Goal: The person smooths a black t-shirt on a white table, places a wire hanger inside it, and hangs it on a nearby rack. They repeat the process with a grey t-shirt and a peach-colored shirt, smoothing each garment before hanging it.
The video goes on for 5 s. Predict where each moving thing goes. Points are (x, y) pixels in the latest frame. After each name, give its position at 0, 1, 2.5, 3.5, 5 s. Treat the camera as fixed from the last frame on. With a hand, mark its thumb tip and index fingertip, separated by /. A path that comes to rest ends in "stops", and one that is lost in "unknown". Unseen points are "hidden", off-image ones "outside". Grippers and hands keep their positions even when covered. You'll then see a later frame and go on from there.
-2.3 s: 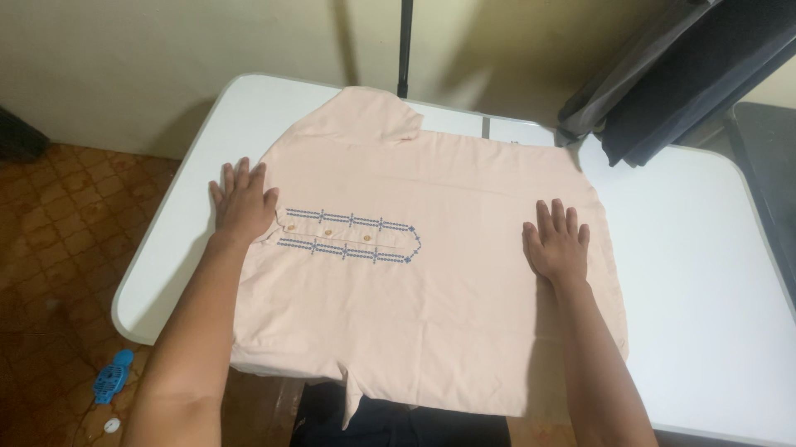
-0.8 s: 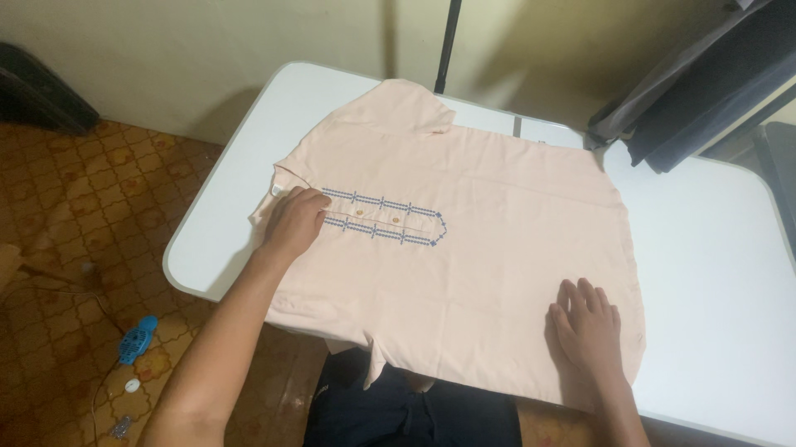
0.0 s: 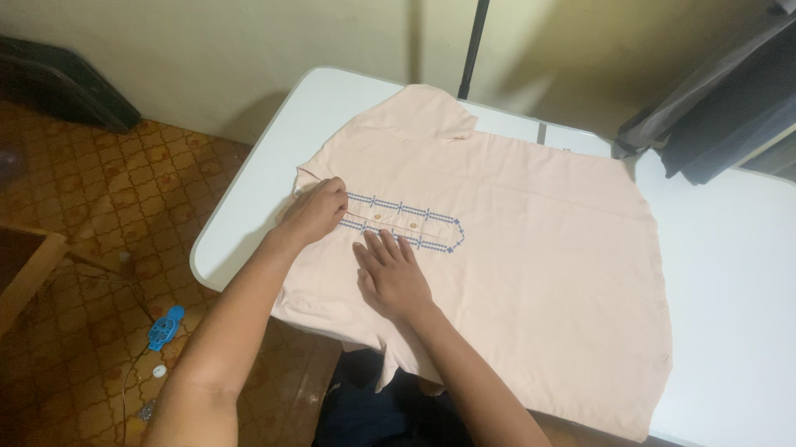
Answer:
peach embroidered shirt: (473, 255) (475, 250) (475, 249) (469, 243) (466, 235)
left hand: (342, 209)/(340, 210) (335, 202)/(341, 199) (341, 219)/(335, 202) (390, 244)/(372, 206) (400, 246)/(399, 217)
right hand: (363, 273)/(359, 243) (364, 271)/(361, 242) (364, 274)/(361, 242) (513, 275)/(532, 246) (593, 319)/(617, 297)

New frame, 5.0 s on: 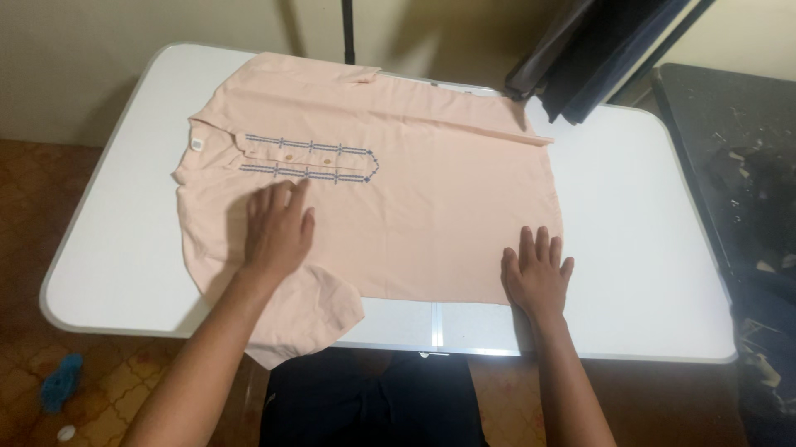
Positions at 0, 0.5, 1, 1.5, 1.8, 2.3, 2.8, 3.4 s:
left hand: (311, 214)/(304, 184) (335, 283)/(312, 234) (326, 321)/(313, 255) (282, 302)/(254, 259) (274, 308)/(249, 270) (259, 309)/(253, 305) (274, 272)/(257, 252) (326, 231)/(309, 198)
right hand: (510, 253)/(529, 229) (513, 252)/(532, 228) (516, 252)/(536, 229) (516, 255)/(535, 232) (517, 257)/(535, 234) (518, 273)/(538, 248) (485, 254)/(503, 231) (431, 212)/(440, 186)

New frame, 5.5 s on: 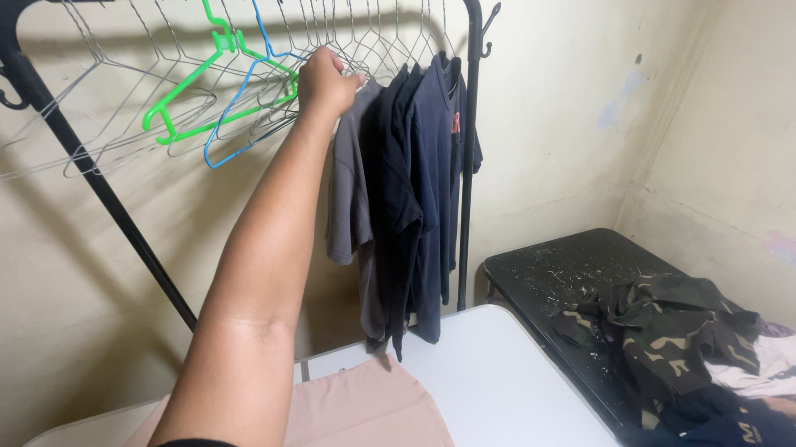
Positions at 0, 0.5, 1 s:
wire hanger: (338, 77) (329, 76) (288, 92)
left hand: (351, 73)/(337, 70) (347, 72)/(341, 71) (302, 69)/(301, 70)

